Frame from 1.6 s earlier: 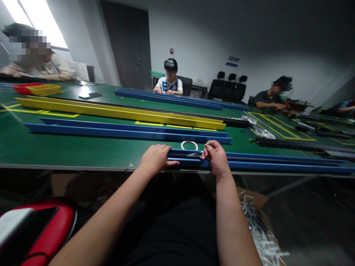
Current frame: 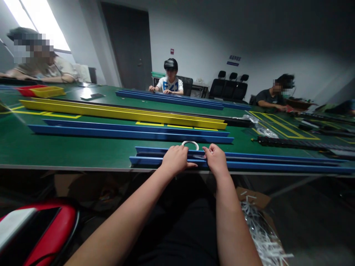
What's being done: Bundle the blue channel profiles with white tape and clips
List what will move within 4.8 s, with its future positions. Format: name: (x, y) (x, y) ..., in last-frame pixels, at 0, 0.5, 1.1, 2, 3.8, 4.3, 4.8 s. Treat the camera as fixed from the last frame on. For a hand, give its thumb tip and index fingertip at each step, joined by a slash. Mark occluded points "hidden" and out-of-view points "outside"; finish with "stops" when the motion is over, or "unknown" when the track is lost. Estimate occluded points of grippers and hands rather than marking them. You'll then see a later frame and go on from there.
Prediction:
long blue channel profile: (247, 163) (228, 162) (228, 162) (228, 161) (187, 160) (183, 159) (183, 159)
left hand: (197, 165)/(186, 153) (170, 165)/(165, 150) (169, 164)/(163, 150) (201, 166)/(193, 154) (167, 163)/(162, 149) stops
right hand: (204, 147)/(209, 155) (204, 145)/(207, 149) (198, 160)/(201, 162) (204, 152)/(205, 155) (200, 149)/(204, 152) (204, 146)/(200, 146) (198, 150)/(205, 154)

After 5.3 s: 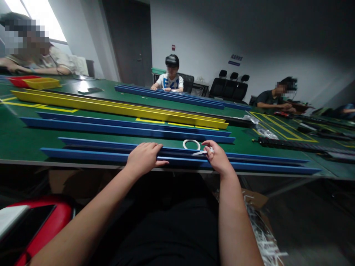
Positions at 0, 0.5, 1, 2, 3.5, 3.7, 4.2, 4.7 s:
long blue channel profile: (185, 158) (185, 159) (185, 159) (186, 158) (188, 158) (185, 159) (183, 158) (155, 157)
white tape backing strip: (205, 151) (207, 151) (208, 150) (207, 149) (211, 148) (210, 148) (211, 149) (208, 151)
left hand: (168, 162)/(163, 148) (168, 162)/(164, 147) (168, 162)/(163, 147) (168, 162)/(163, 147) (183, 163)/(179, 150) (198, 165)/(191, 153) (201, 167)/(192, 153) (169, 161)/(167, 147)
right hand: (205, 147)/(202, 146) (199, 149)/(207, 154) (204, 146)/(204, 147) (201, 148)/(200, 148) (208, 150)/(207, 148) stops

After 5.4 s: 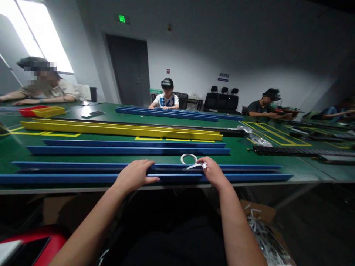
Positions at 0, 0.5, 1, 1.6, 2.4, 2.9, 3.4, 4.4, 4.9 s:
long blue channel profile: (151, 174) (150, 173) (150, 173) (147, 173) (131, 176) (114, 175) stops
left hand: (158, 179)/(155, 163) (158, 178)/(155, 163) (159, 178)/(155, 164) (181, 178)/(175, 167) (178, 179)/(171, 167) (159, 180)/(155, 165) (159, 179)/(154, 164) (186, 179)/(179, 168) (195, 178)/(184, 168)
right hand: (203, 166)/(197, 163) (203, 167)/(197, 164) (197, 166)/(201, 167) (202, 166)/(198, 165) (204, 167)/(195, 159) (201, 162)/(198, 164) (199, 164)/(194, 163) (195, 163)/(193, 166) (199, 167)/(193, 163)

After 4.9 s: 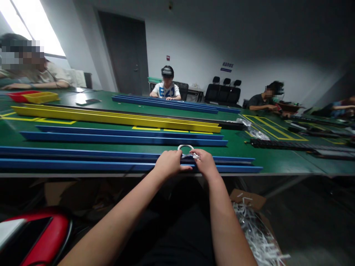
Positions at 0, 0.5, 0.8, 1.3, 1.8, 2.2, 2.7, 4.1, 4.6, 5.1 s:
long blue channel profile: (111, 160) (96, 160) (97, 160) (99, 159) stops
left hand: (190, 167)/(181, 158) (168, 166)/(162, 155) stops
right hand: (195, 157)/(189, 153) (187, 156)/(193, 159) (193, 154)/(191, 153) (190, 156)/(192, 157) (192, 155)/(193, 154) (195, 156)/(187, 151) (190, 154)/(191, 155) (195, 153)/(193, 150) (189, 156)/(194, 160) (194, 151)/(192, 154)

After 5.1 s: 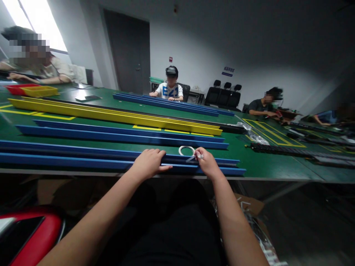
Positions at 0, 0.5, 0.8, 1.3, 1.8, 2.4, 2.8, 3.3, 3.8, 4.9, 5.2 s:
long blue channel profile: (100, 157) (103, 159) (102, 158) (90, 157) stops
white tape backing strip: (197, 157) (205, 155) (207, 155) (196, 158) (196, 156) (195, 159) (194, 160) (196, 158) (195, 161) (199, 157) (199, 156)
left hand: (172, 167)/(164, 156) (195, 173)/(187, 160) (191, 173)/(183, 160) (166, 169)/(164, 155) stops
right hand: (197, 153)/(194, 156) (202, 149)/(201, 149) (202, 151)/(198, 149) (199, 158)/(194, 157) (199, 158)/(192, 149) (195, 158)/(193, 158) (192, 158)/(196, 162) (195, 158)/(192, 153) (193, 157)/(195, 160) (196, 155)/(198, 158) (197, 153)/(196, 154)

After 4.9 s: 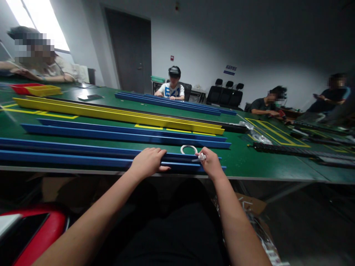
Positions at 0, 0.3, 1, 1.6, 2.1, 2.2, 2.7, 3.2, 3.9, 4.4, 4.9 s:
white tape backing strip: (201, 157) (201, 155) (211, 154) (219, 155) (213, 154) (213, 154) (237, 154) (215, 162) (215, 161) (219, 155) (211, 157)
right hand: (198, 154)/(200, 158) (199, 152)/(198, 153) (212, 146)/(206, 148) (229, 143)/(218, 154) (209, 149)/(209, 147) (209, 150)/(208, 147) (232, 147)/(232, 146) (212, 164)/(215, 166) (210, 159)/(216, 164) (220, 146)/(215, 151) (207, 153)/(209, 157)

